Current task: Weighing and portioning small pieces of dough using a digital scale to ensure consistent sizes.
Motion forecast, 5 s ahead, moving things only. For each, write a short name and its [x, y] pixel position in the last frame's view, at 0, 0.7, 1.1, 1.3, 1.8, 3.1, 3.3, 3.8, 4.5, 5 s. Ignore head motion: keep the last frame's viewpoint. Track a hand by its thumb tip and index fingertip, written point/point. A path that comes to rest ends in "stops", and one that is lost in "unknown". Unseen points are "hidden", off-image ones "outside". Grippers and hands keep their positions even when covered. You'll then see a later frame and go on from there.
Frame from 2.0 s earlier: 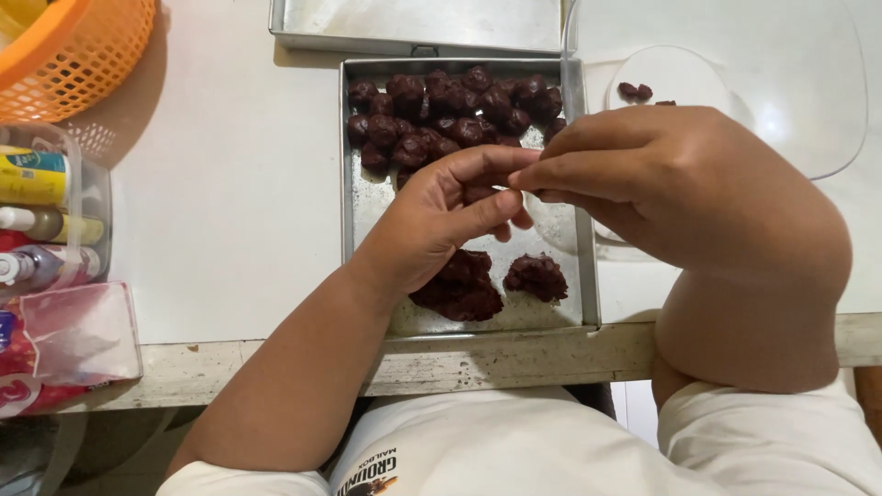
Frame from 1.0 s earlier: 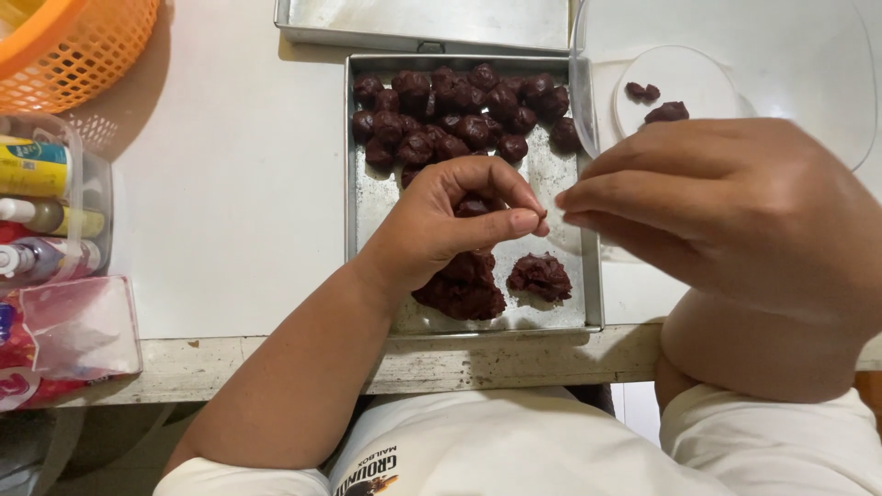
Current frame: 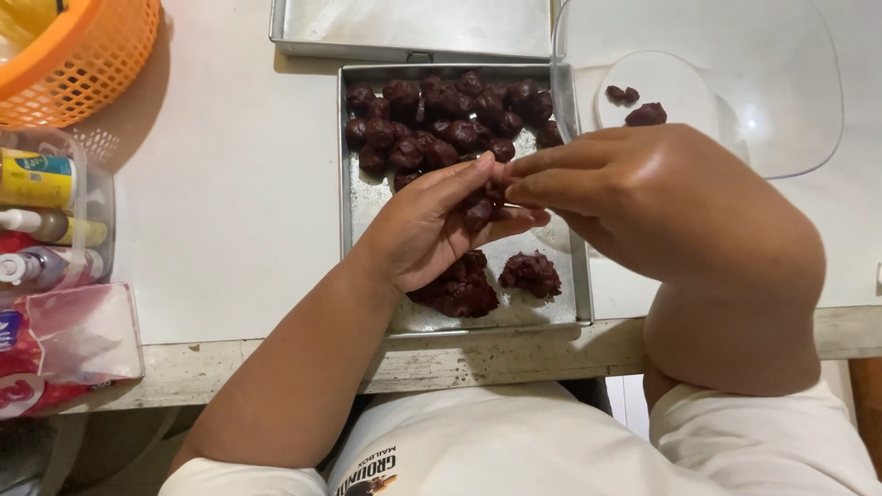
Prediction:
small dark red dough ball: [646, 116] [657, 115] [637, 93] [657, 60] [600, 161] [503, 197] [499, 192] [488, 182] stops
dark red dough lump: [531, 274] [531, 274] [531, 274] [531, 274] [531, 274] [531, 274] [531, 274] [531, 274] [578, 251] [560, 251]
dark red dough scrap: [478, 209] [422, 151] hidden hidden hidden hidden hidden hidden hidden hidden
left hand: [488, 158]/[533, 176] [441, 152]/[436, 125] [413, 122]/[428, 114] [409, 121]/[425, 116] [412, 121]/[426, 114] [360, 106]/[368, 77] [379, 109]/[390, 94] [460, 138]/[470, 115] [479, 258]/[501, 231] [484, 307]/[484, 257]
right hand: [546, 207]/[520, 189] [662, 132]/[654, 112] [647, 102]/[632, 87] [663, 62]/[664, 39] [622, 179]/[597, 97] [501, 209]/[501, 179] [504, 198]/[499, 177] [551, 229]/[532, 209] [584, 269]/[583, 226] [593, 257]/[567, 221]

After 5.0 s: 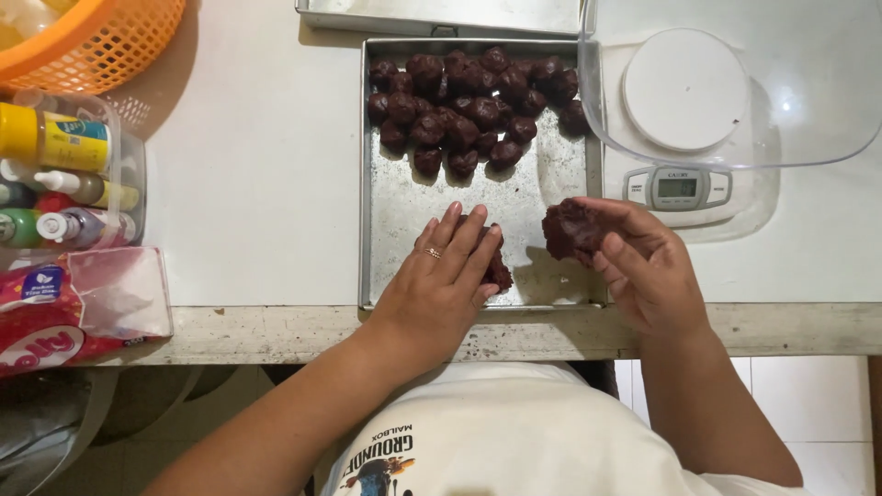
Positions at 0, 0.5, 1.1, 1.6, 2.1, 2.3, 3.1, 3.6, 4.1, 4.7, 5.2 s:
dark red dough lump: [573, 231] [538, 247] [517, 229] [522, 231] [516, 231] [516, 231] [455, 176] [469, 189] [475, 196] [481, 221] [467, 207]
small dark red dough ball: hidden hidden hidden hidden hidden hidden [566, 196] [535, 184] [553, 193] [536, 209] [563, 198]
left hand: [494, 284]/[495, 234] [522, 273]/[519, 189] [520, 226]/[536, 184] [535, 244]/[538, 204] [526, 231]/[529, 203] [527, 226]/[537, 202] [463, 177]/[469, 144] [473, 189]/[483, 151] [484, 206]/[488, 167] [506, 234]/[508, 206] [475, 206]/[480, 180]
right hand: [606, 238]/[582, 202] [545, 287]/[561, 211] [551, 235]/[545, 207] [533, 255]/[546, 216] [554, 252]/[563, 199] [536, 258]/[549, 215] [566, 215]/[554, 179] [534, 199]/[526, 172] [573, 197]/[557, 163] [519, 240]/[533, 199] [588, 190]/[563, 165]

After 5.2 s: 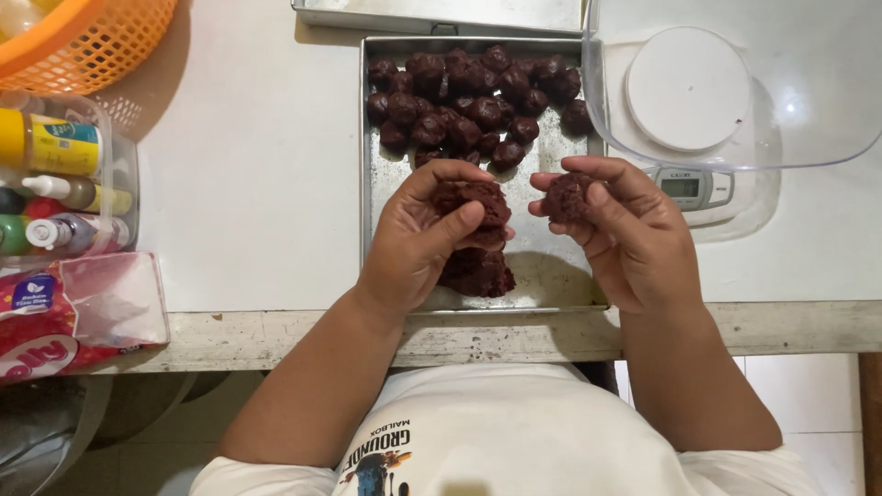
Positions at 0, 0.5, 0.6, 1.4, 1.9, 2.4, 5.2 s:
small dark red dough ball: [568, 198] [571, 215] [571, 213] [572, 224] [568, 209] [592, 222] [689, 98]
right hand: [593, 191]/[567, 165] [589, 215]/[581, 199] [591, 209]/[579, 193] [590, 213]/[587, 207] [576, 230]/[563, 183] [618, 224]/[613, 177] [835, 57]/[830, 41]

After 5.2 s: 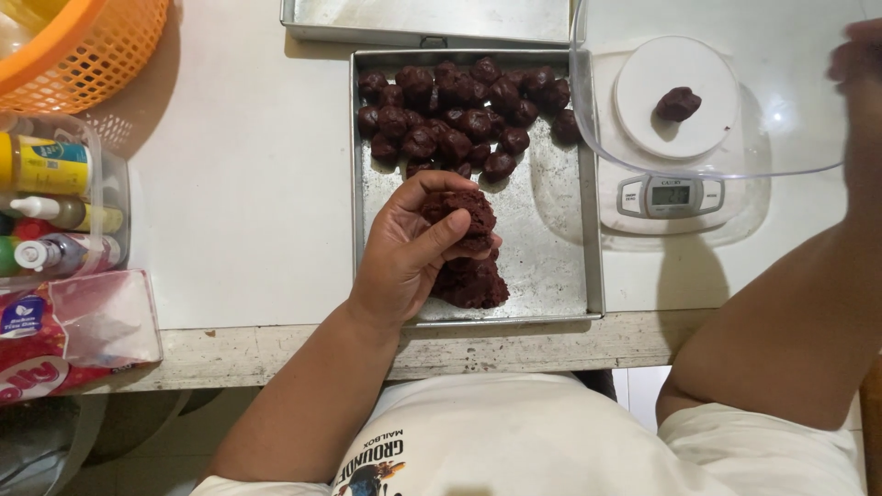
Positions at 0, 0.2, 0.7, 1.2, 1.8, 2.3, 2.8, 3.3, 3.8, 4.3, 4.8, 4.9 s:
dark red dough lump: [460, 219] [458, 219] [461, 219] [456, 213] [433, 192] [438, 195] [441, 195] [422, 186] [408, 187] stops
small dark red dough ball: [677, 105] [677, 105] [678, 104] [679, 102] [679, 102] [679, 102] [679, 102] [684, 83] [504, 240] [505, 214] stops
left hand: [465, 217]/[471, 191] [464, 216]/[468, 191] [465, 218]/[470, 192] [459, 210]/[463, 183] [430, 189]/[432, 164] [433, 191]/[436, 166] [439, 193]/[438, 170] [418, 183]/[418, 161] [403, 178]/[404, 157] stops
right hand: [819, 63]/[813, 48] [720, 100]/[723, 82] [712, 102]/[697, 93] [771, 67]/[756, 62] [486, 294]/[464, 273] [502, 297]/[473, 279] [751, 101]/[729, 66] [680, 101]/[685, 67] [505, 270]/[491, 221] [504, 232]/[486, 188] [517, 202]/[492, 179] [518, 201]/[493, 179]

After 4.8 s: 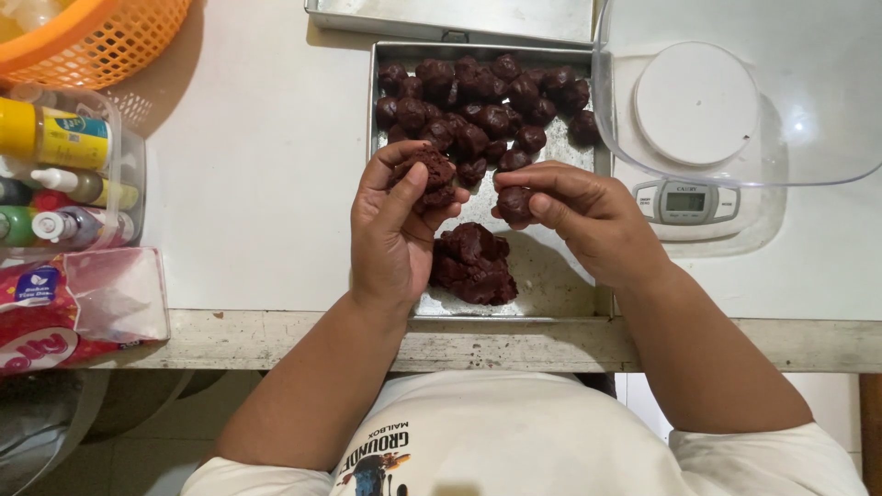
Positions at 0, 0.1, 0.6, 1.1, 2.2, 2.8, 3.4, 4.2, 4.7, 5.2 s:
dark red dough lump: [426, 179] [422, 178] [416, 177] [467, 182] [481, 224] [483, 195] [456, 201] [444, 194] [449, 200] [444, 190]
small dark red dough ball: [515, 204] [516, 203] [510, 189] [454, 96] stops
small dark red dough ball: hidden hidden hidden hidden [535, 228] [540, 205] [536, 218] [541, 201] [548, 205] [546, 214]
left hand: [418, 168]/[420, 148] [414, 167]/[416, 147] [405, 166]/[407, 149] [449, 176]/[466, 152] [503, 228]/[505, 205] [476, 196]/[492, 170] [463, 191]/[474, 184] [426, 176]/[458, 175] [447, 179]/[468, 178] [451, 187]/[468, 156]
right hand: [532, 197]/[507, 174] [532, 197]/[509, 174] [521, 193]/[509, 159] [539, 165]/[530, 104] [511, 233]/[518, 212] [557, 207]/[537, 177] [555, 205]/[531, 194] [561, 213]/[546, 188] [584, 202]/[544, 182] [576, 207]/[546, 188]

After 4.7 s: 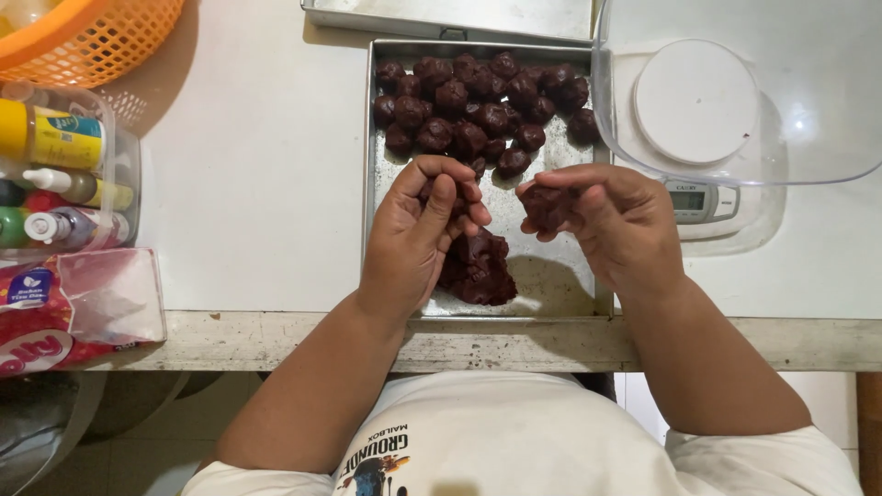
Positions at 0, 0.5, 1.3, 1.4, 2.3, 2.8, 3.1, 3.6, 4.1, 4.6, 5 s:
small dark red dough ball: [549, 207] [547, 216] [786, 111] outside [713, 91] [696, 99] stops
left hand: [446, 180]/[468, 180] [450, 189]/[467, 157] [469, 197]/[473, 157] [467, 197]/[473, 159] [466, 210]/[473, 152] [447, 182]/[465, 143] [445, 178]/[469, 147] [447, 180]/[471, 152] [449, 180]/[470, 158] [459, 189]/[478, 162] [448, 182]/[478, 164]
right hand: [585, 204]/[543, 183] [576, 209]/[546, 189] [745, 140]/[790, 61] [853, 108]/[842, 82] [707, 82]/[712, 65] outside/[872, 16] outside/[866, 17] outside/[868, 18] outside/[861, 24] [823, 36]/[828, 16] [737, 90]/[721, 66]

